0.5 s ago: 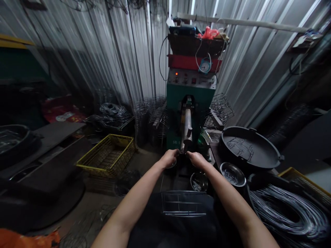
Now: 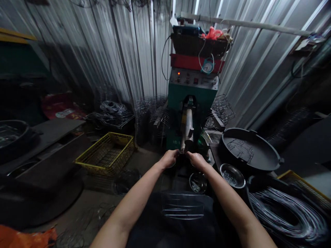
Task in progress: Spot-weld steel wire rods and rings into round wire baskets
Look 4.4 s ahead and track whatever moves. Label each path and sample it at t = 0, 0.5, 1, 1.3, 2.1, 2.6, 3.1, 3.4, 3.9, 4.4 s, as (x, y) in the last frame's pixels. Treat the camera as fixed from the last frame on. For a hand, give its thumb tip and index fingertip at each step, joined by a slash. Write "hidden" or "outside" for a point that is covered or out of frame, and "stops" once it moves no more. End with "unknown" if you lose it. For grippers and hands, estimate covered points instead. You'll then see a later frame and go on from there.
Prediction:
round wire basket: (183, 189) (183, 190) (181, 191) (182, 191) (186, 187) (182, 188) (182, 201) (182, 210) (179, 201) (176, 208)
left hand: (175, 158)/(181, 156) (177, 156)/(180, 155) (178, 156)/(180, 155) (179, 154)/(180, 155) (179, 155)/(179, 156) (179, 156)/(178, 158) (179, 161)/(177, 163) (171, 182)/(172, 181) (140, 190)/(146, 189) (167, 203)/(167, 193)
right hand: (189, 157)/(185, 154) (191, 156)/(191, 161) (195, 159)/(192, 162) (194, 158)/(192, 163) (194, 156)/(193, 162) (194, 158)/(193, 164) (195, 163)/(195, 170) (196, 189)/(194, 190) (202, 179)/(198, 181) (191, 171)/(191, 178)

